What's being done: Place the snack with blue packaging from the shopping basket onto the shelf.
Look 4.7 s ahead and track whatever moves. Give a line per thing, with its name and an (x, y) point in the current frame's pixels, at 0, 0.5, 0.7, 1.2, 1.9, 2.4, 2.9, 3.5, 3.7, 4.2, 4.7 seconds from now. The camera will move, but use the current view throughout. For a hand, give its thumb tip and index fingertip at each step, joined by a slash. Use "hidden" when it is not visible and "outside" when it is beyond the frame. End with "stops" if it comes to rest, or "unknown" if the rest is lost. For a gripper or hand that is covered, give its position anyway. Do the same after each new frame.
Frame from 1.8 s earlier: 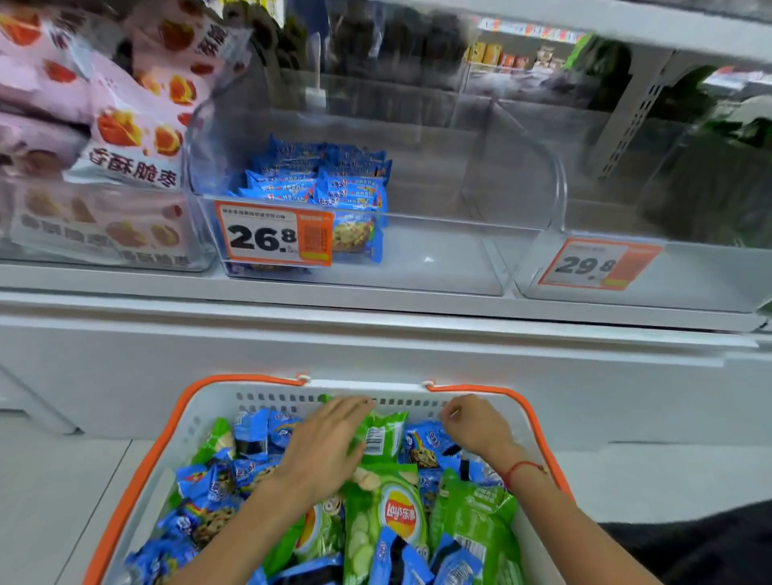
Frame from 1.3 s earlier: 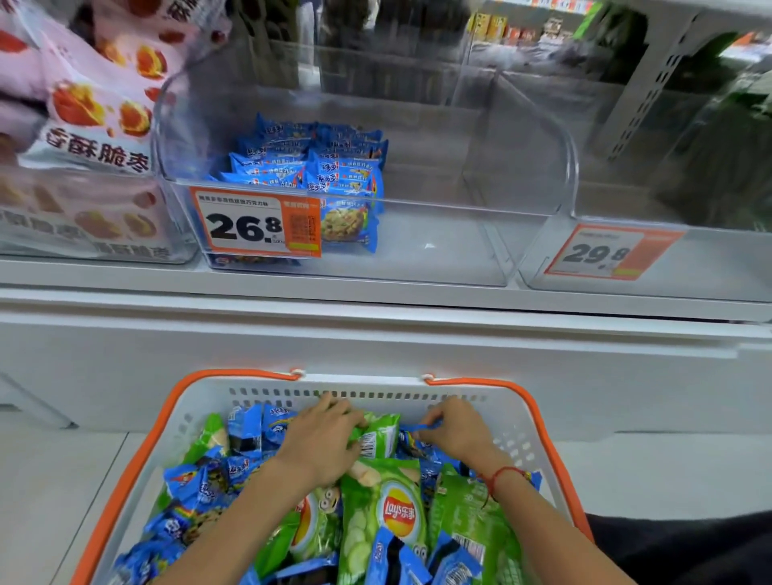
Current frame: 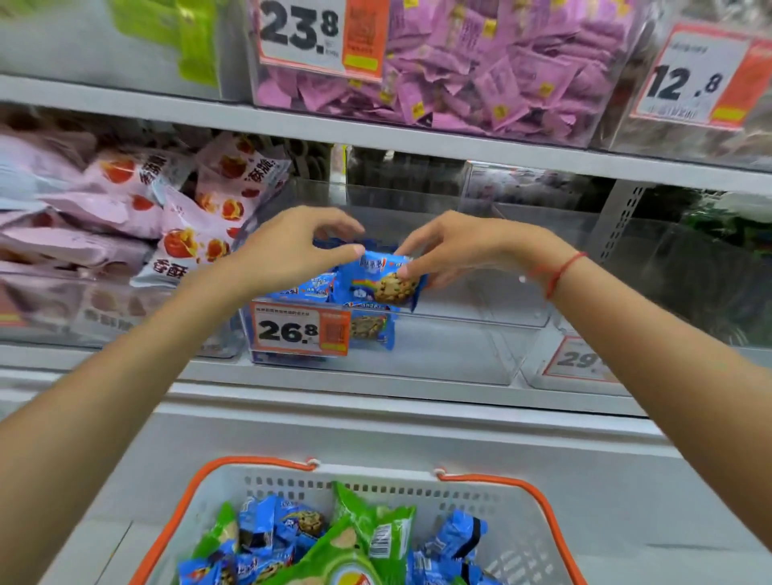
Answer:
blue cookie packet: (379, 280) (375, 299) (376, 298) (372, 294) stops
blue cookie packet: (300, 522) (300, 522) (300, 522) (300, 522) (300, 522) (293, 527) (347, 471) (383, 356) (387, 264) (435, 262) (420, 254)
green Lay's chip bag: (334, 564) (334, 564) (334, 564) (334, 564) outside outside outside stops
left hand: (366, 249)/(366, 231) (360, 303)/(360, 302) (363, 310)/(361, 306) (372, 263)/(373, 267) (299, 508)/(308, 505) (285, 543)/(265, 489) (357, 461)/(359, 433) (358, 355)/(362, 321) (365, 259)/(371, 238) (367, 260)/(366, 241) (371, 284)/(372, 262)
right hand: (396, 274)/(389, 267) (378, 321)/(383, 310) (383, 313)/(395, 318) (390, 283)/(396, 277) (319, 582)/(323, 530) outside/(366, 583) (362, 447)/(350, 445) (377, 363)/(381, 334) (391, 273)/(390, 244) (433, 257)/(430, 239) (420, 255)/(420, 241)

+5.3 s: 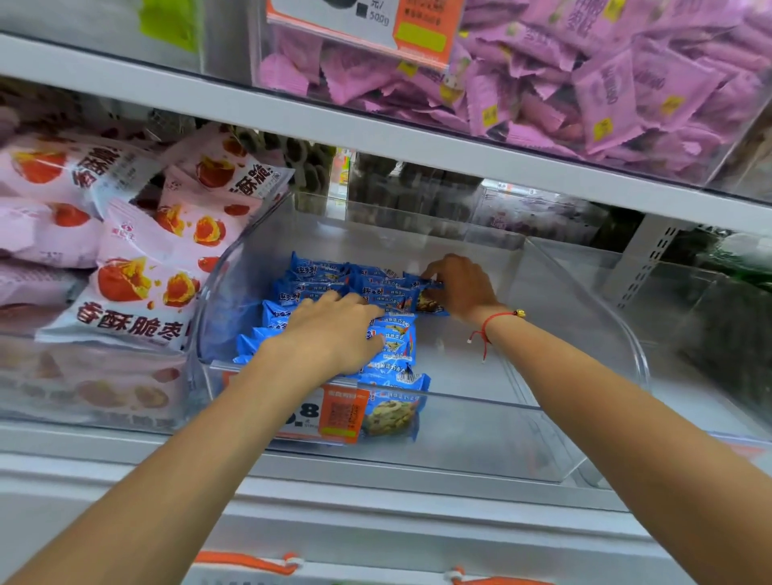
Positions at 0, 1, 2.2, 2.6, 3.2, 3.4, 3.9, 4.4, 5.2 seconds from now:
blue cookie packet: outside outside outside (398, 568) (467, 293) (453, 303) (434, 306) (428, 301) (435, 301)
left hand: (385, 330)/(386, 300) (410, 333)/(420, 322) outside (336, 554)/(334, 571) (378, 289)/(397, 280) (392, 285)/(402, 279) (414, 293)/(430, 282) (405, 286)/(398, 295) (410, 284)/(423, 269)
right hand: (428, 288)/(424, 276) (468, 420)/(457, 403) outside (379, 533)/(375, 472) (462, 284)/(475, 265) (449, 301)/(451, 287) (428, 299)/(435, 283) (445, 303)/(433, 286) (437, 320)/(431, 296)

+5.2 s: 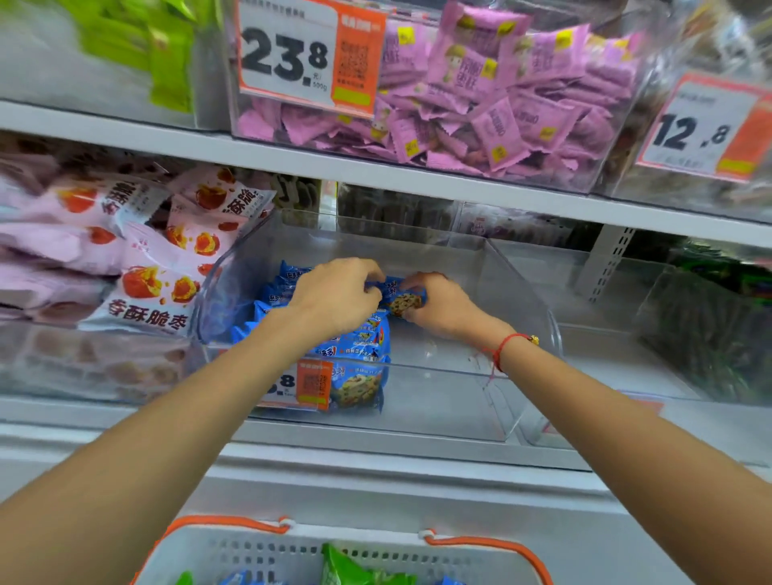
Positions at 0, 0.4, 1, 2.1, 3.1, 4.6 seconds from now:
blue cookie packet: hidden outside outside (348, 416) (360, 356) (359, 369)
left hand: (373, 281)/(386, 269) (320, 386)/(329, 377) outside (344, 403)/(351, 362) (350, 344)/(357, 340) (342, 304)/(354, 301)
right hand: (403, 313)/(400, 293) (384, 406)/(384, 395) outside (362, 378)/(352, 372) (383, 356)/(384, 364) (370, 334)/(357, 331)

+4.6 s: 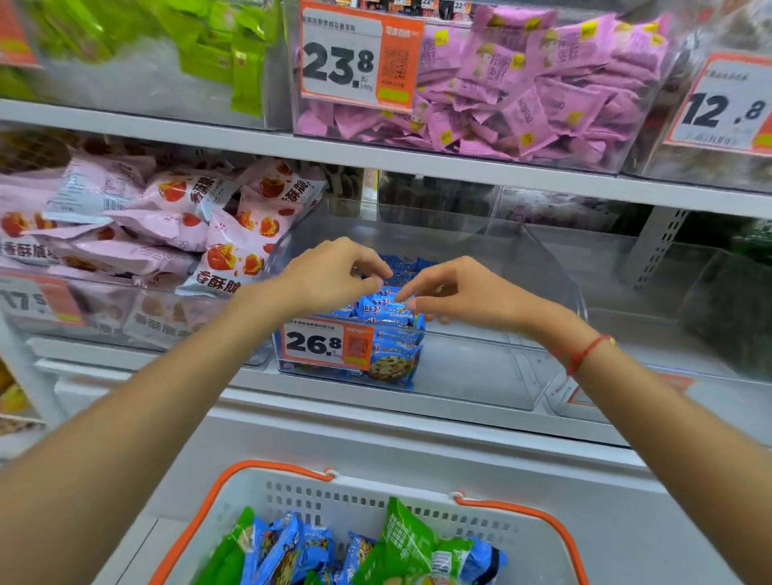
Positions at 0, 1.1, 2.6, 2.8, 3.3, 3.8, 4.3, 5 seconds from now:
blue cookie packet: hidden (302, 559) (449, 285) (442, 286) (438, 284) (438, 278) (437, 288) (437, 288)
blue cookie packet: hidden hidden hidden hidden hidden hidden (255, 571) (273, 544)
left hand: (383, 279)/(393, 277) (302, 575)/(296, 539) (345, 292)/(347, 302) (334, 302)/(343, 310) (337, 297)/(349, 298) (368, 275)/(360, 277) (299, 430)/(293, 416) (271, 552)/(263, 501)
right hand: (407, 305)/(396, 302) (303, 557)/(313, 542) (432, 285)/(448, 269) (428, 289)/(431, 273) (427, 295)/(431, 270) (424, 291)/(430, 259) (354, 446)/(352, 429) outside/(279, 561)

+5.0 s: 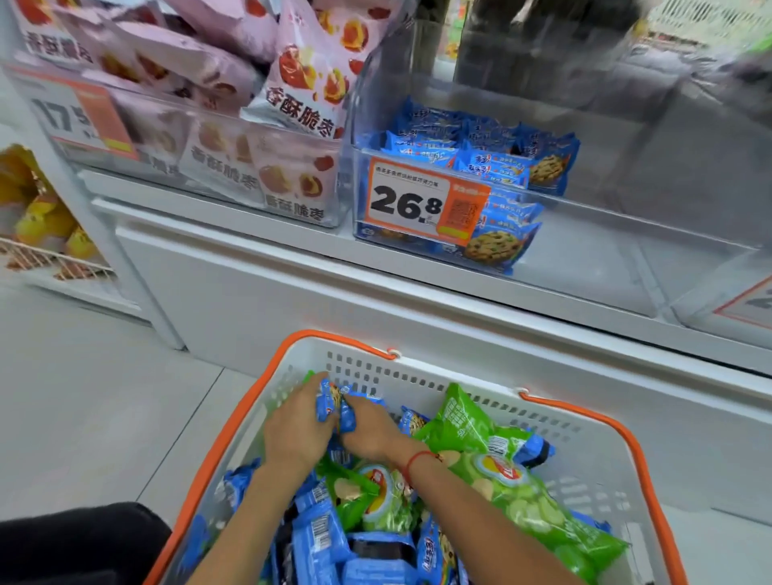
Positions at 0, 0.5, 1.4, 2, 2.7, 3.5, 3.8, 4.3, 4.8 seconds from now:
blue cookie packet: (334, 405) (403, 361) (640, 97) (546, 172) (547, 172) (557, 177) stops
blue cookie packet: hidden (358, 409) (358, 409) (358, 409) (358, 409) (358, 409) (354, 416) (353, 415) (415, 380)
left hand: (333, 411)/(324, 368) (395, 352)/(397, 328) (368, 127)/(356, 63) (363, 137)/(353, 74) (369, 132)/(358, 70) (358, 321)/(352, 301) (334, 432)/(341, 411) (358, 440)/(341, 397) (422, 407)/(414, 378)
right hand: (339, 441)/(338, 419) (403, 369)/(407, 356) (621, 124)/(647, 79) (540, 183)/(541, 152) (546, 177)/(543, 152) (434, 375)/(416, 367) (382, 428)/(377, 407) (345, 418)/(367, 432) (434, 367)/(426, 391)

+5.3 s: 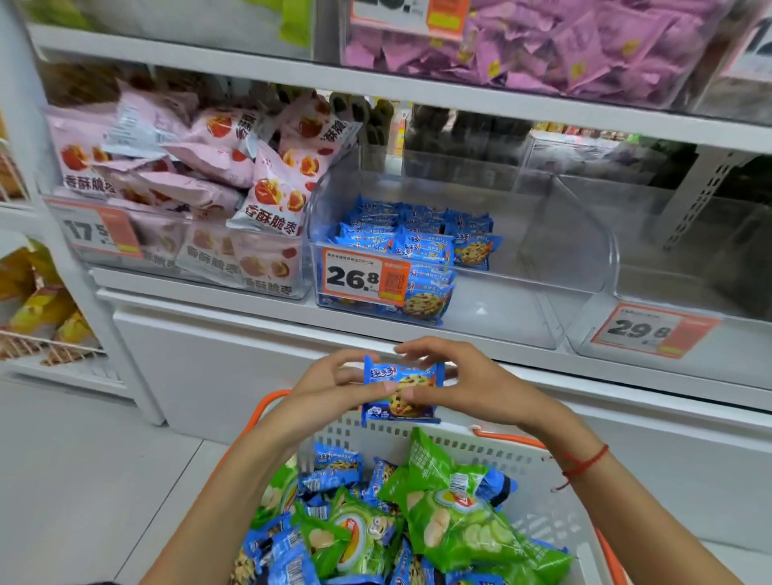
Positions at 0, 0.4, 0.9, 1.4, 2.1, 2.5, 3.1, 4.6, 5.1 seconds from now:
blue cookie packet: (402, 391) (446, 286) (485, 241) (469, 258) (473, 253) (474, 253) (474, 253) (474, 253) hidden
blue cookie packet: hidden hidden hidden hidden (331, 467) (331, 467) (341, 472) (385, 361) (419, 249)
left hand: (398, 383)/(387, 360) (351, 240)/(351, 224) (335, 231)/(315, 185) (333, 231)/(313, 187) (333, 230)/(317, 187) (361, 313)/(365, 306) (330, 495)/(342, 456) (369, 353)/(384, 353) (342, 230)/(342, 223)
right hand: (400, 391)/(393, 356) (436, 288)/(444, 260) (478, 237)/(484, 215) (461, 252)/(464, 233) (485, 246)/(483, 222) (408, 362)/(406, 356) (350, 486)/(349, 452) (409, 340)/(414, 343) (429, 266)/(436, 241)

